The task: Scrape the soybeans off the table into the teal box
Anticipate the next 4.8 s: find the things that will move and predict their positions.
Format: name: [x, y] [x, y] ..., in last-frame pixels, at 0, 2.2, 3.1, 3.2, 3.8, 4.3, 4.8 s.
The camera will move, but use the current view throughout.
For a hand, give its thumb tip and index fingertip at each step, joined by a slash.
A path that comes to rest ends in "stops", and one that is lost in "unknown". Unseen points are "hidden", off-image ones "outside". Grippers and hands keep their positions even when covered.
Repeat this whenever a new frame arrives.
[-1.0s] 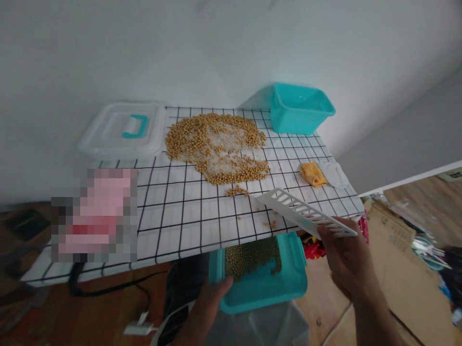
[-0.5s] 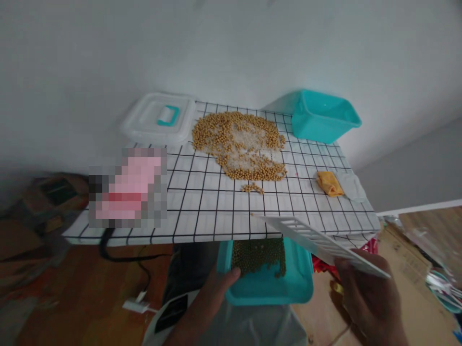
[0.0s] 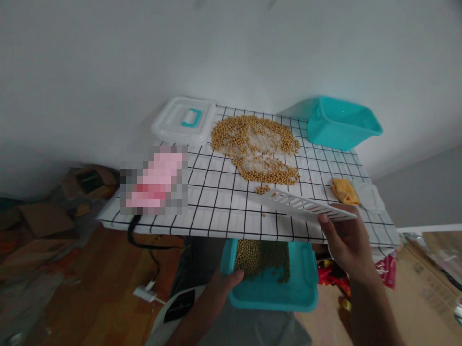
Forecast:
white slotted plastic panel: [303, 206] [298, 204] [316, 183] [314, 183] [320, 197] [330, 211] [341, 232]
right hand: [321, 220]/[326, 212] [315, 208]/[321, 204] [329, 188]/[339, 184] [328, 188]/[337, 183] [334, 204]/[344, 198] [343, 218]/[353, 212] [353, 235]/[362, 230]

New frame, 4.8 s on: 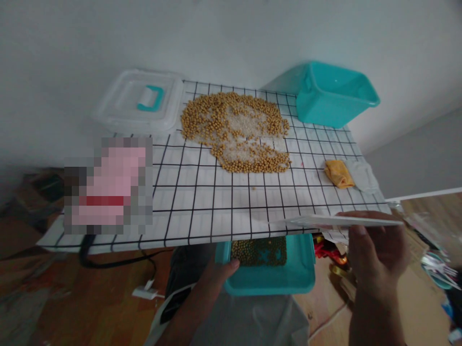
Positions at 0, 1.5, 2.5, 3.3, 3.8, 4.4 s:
white slotted plastic panel: [338, 222] [320, 204] [319, 151] [323, 179] [312, 183] [299, 213]
right hand: [352, 225]/[361, 218] [334, 207]/[340, 201] [338, 156]/[343, 151] [338, 186]/[348, 179] [329, 189]/[335, 185] [323, 216]/[327, 211]

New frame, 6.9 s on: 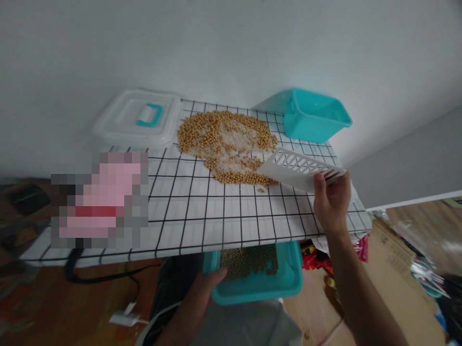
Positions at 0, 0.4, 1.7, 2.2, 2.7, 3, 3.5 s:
white slotted plastic panel: [300, 170] [309, 180] [286, 233] [302, 215] [284, 227] [270, 185] [289, 174]
left hand: [224, 264]/[227, 252] [232, 265]/[236, 254] [237, 268]/[236, 251] [226, 267]/[228, 253] [226, 273]/[229, 261] [227, 274]/[229, 260] [230, 273]/[229, 256]
right hand: [318, 176]/[323, 174] [326, 189]/[335, 181] [304, 242]/[311, 239] [319, 221]/[328, 217] [304, 225]/[306, 221] [293, 190]/[297, 188] [308, 181]/[312, 179]

